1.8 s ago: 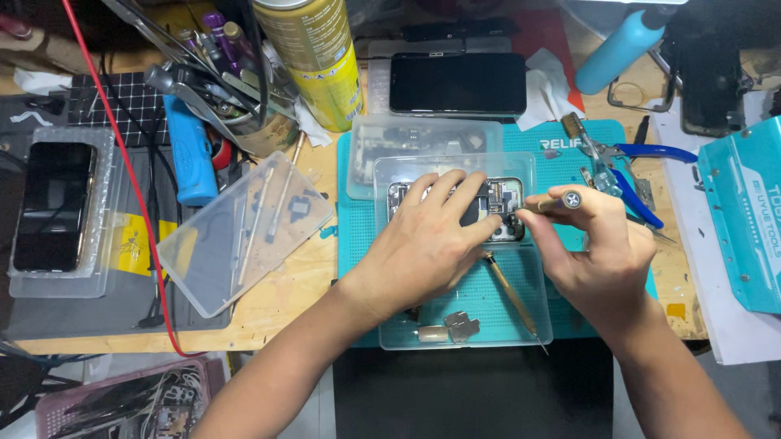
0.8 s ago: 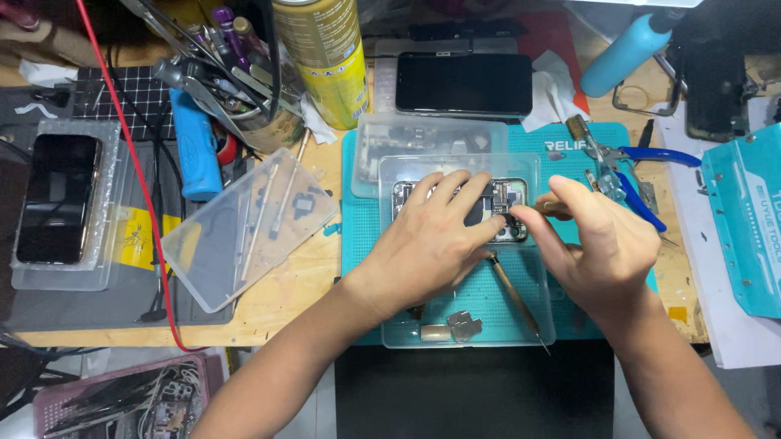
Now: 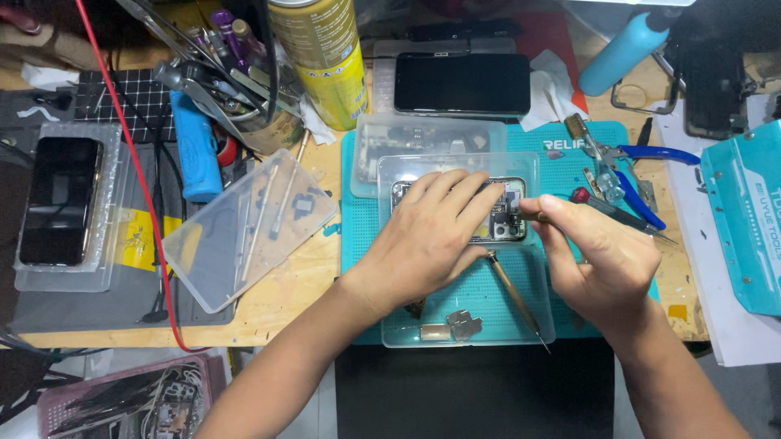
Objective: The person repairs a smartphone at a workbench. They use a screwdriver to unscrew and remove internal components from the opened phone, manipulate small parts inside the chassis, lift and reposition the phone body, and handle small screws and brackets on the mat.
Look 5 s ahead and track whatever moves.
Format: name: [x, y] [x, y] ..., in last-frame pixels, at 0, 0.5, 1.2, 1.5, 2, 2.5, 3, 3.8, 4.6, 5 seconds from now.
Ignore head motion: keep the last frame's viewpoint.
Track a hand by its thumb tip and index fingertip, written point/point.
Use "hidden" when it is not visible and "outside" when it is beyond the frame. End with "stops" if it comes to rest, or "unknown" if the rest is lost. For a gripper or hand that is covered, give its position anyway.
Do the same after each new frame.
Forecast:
opened smartphone chassis: [459, 210] [462, 211] [476, 214] [475, 213] [474, 211] [466, 212] stops
brass screwdriver with blue band: [539, 216] [590, 210] [604, 217] [603, 218] [598, 219] [588, 208] [592, 209] [604, 219] [615, 217] [569, 220]
brass screwdriver with black cap: [516, 298] [516, 298] [516, 298] [516, 298] [516, 298] [516, 298] [516, 298] [516, 298] [339, 233] [312, 222]
left hand: [483, 253]/[502, 183] [422, 213]/[424, 182] [424, 207]/[425, 193] [425, 207]/[426, 189] [424, 203]/[425, 185] [421, 199]/[422, 194] [436, 223]/[439, 177] [463, 265]/[479, 251] [357, 235]/[353, 216] [332, 227]/[340, 211]
right hand: [538, 215]/[545, 191] [577, 207]/[601, 177] [589, 218]/[619, 188] [587, 217]/[616, 191] [580, 215]/[609, 200] [574, 205]/[599, 191] [585, 210]/[609, 186] [593, 213]/[622, 192] [606, 211]/[635, 198] [569, 227]/[568, 203]

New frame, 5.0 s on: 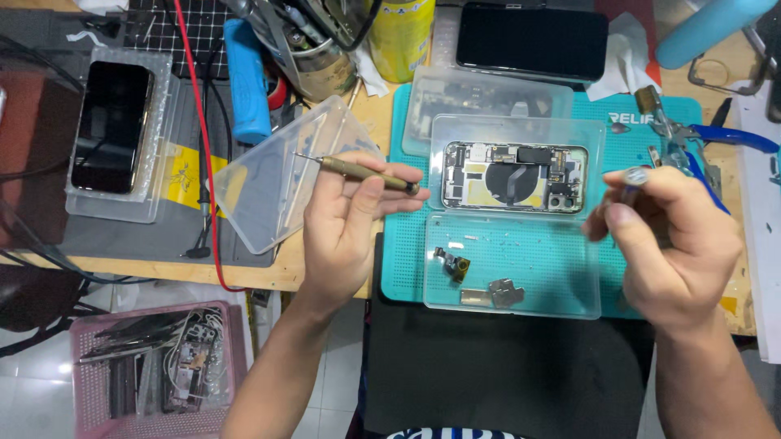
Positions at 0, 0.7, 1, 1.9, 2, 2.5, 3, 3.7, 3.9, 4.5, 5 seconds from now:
opened smartphone chassis: [514, 178] [514, 178] [514, 178] [514, 178] [514, 178] [504, 180] [508, 189] [412, 118] [408, 119] [424, 120] [502, 143]
brass screwdriver with blue band: [621, 199] [608, 214] [656, 210] [627, 193] [629, 193] [618, 200] [644, 193] [583, 182] [524, 185] [583, 177] [637, 208]
brass screwdriver with black cap: [361, 172] [435, 200] [525, 263] [559, 283] stops
left hand: [374, 182]/[383, 166] [447, 223]/[449, 193] [505, 239]/[518, 232] [507, 262]/[526, 252] [506, 218]/[522, 201] [491, 216]/[492, 150] [469, 184]/[486, 166] [380, 139]/[384, 100] [379, 142]/[384, 101] [390, 140]/[399, 94] [462, 160]/[470, 123]
right hand: [619, 206]/[623, 181] [576, 212]/[587, 182] [623, 205]/[620, 191] [609, 203]/[598, 186] [609, 200]/[598, 183] [601, 208]/[613, 185] [628, 198]/[633, 177] [578, 178]/[580, 171] [518, 189]/[520, 180] [582, 181]/[594, 171] [633, 203]/[652, 216]

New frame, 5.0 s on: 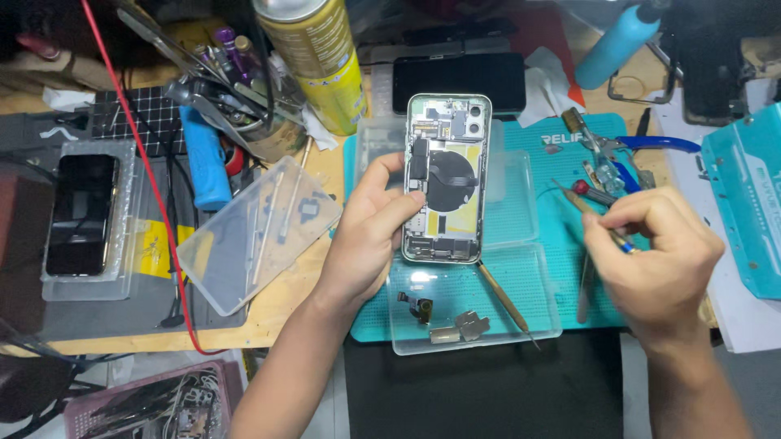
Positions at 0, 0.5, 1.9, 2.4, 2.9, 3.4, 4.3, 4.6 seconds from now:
opened smartphone chassis: [447, 178] [495, 186] [532, 204] [530, 210] [520, 215] [514, 254] [504, 270] [506, 272]
brass screwdriver with blue band: [593, 217] [553, 234] [575, 271] stops
left hand: [419, 195]/[423, 160] [474, 203]/[481, 163] [518, 281]/[514, 228] [516, 288]/[511, 221] [510, 296]/[502, 225] [464, 246]/[499, 213] [470, 266]/[462, 233] [473, 271]/[465, 233]
right hand: [588, 212]/[607, 222] [551, 238]/[560, 233] [531, 253]/[540, 236] [529, 256]/[537, 241] [518, 259]/[530, 248] [578, 219]/[609, 132] [571, 249]/[573, 209] [576, 252]/[579, 208]

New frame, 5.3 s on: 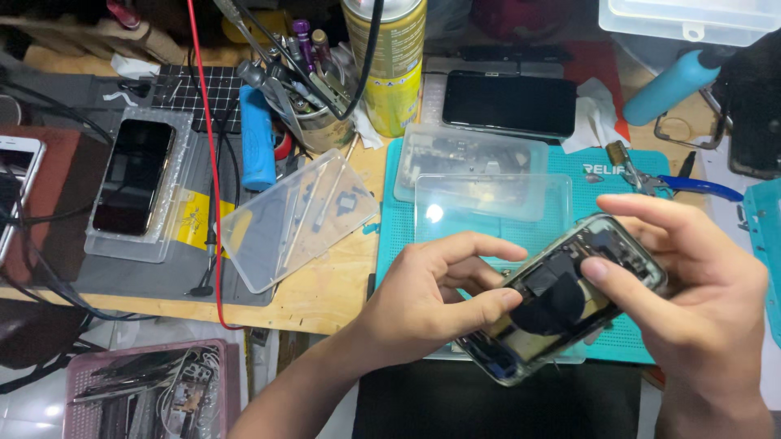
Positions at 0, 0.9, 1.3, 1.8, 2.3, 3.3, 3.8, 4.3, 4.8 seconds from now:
opened smartphone chassis: [555, 299] [552, 305] [571, 293] [584, 330] [586, 342] [585, 353] [585, 355] [587, 361] [584, 363]
left hand: [510, 304]/[525, 259] [503, 278]/[517, 268] [493, 272]/[511, 262] [513, 316]/[523, 297] [504, 345]/[526, 321] [503, 365]/[530, 338] [510, 364]/[532, 341] [515, 369]/[534, 346] [511, 371]/[529, 350]
right hand: [591, 268]/[611, 203] [568, 201]/[543, 169] [542, 302]/[574, 248] [555, 331]/[558, 280] [566, 371]/[561, 298] [579, 385]/[558, 315] [581, 403]/[554, 319] [573, 392]/[559, 328] [573, 401]/[555, 337]

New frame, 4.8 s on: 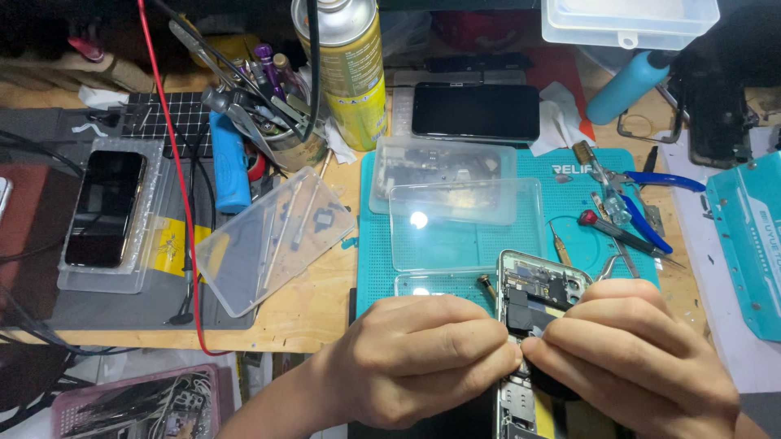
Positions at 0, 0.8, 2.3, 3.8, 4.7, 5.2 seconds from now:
opened smartphone chassis: [565, 363] [561, 359] [516, 273] [499, 281] [521, 256] [524, 255]
left hand: [494, 378]/[509, 355] [486, 374]/[500, 352] [481, 269]/[476, 266] [472, 249]/[470, 266] [486, 311]/[484, 302] [484, 307]/[475, 307]
right hand: [560, 402]/[536, 339] [558, 397]/[538, 331] [542, 288]/[526, 263] [526, 295]/[508, 270] [563, 272]/[535, 243] [576, 279]/[539, 240]

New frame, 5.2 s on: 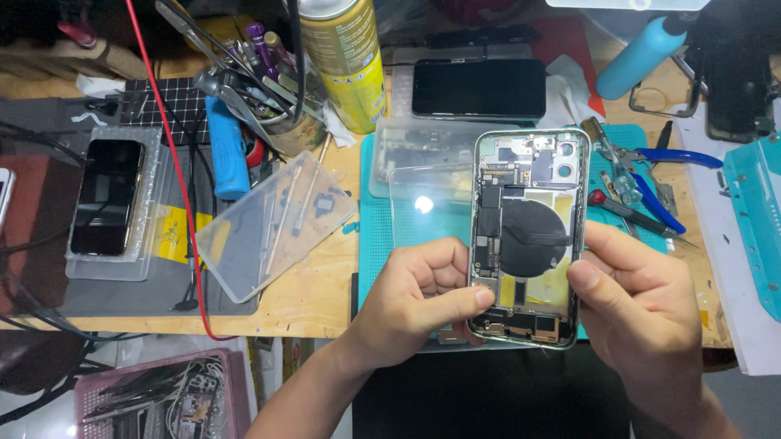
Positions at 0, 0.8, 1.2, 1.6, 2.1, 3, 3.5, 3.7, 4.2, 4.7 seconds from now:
opened smartphone chassis: [527, 238] [529, 238] [547, 225] [551, 217] [553, 219] [555, 215] [465, 128] [464, 139] [515, 138] [498, 141]
left hand: [486, 291]/[477, 291] [489, 299]/[480, 305] [493, 315]/[498, 293] [497, 318]/[504, 279] [495, 311]/[502, 276] [498, 306]/[510, 268] [426, 208]/[439, 182] [435, 201]/[446, 185] [481, 198]/[488, 186] [470, 201]/[475, 191]
right hand: [581, 262]/[544, 223] [581, 266]/[544, 223] [595, 252]/[563, 210] [597, 250]/[571, 202] [595, 257]/[574, 204] [593, 253]/[574, 203] [589, 209]/[584, 172] [571, 237]/[568, 212] [585, 258]/[560, 242] [667, 211]/[663, 199]

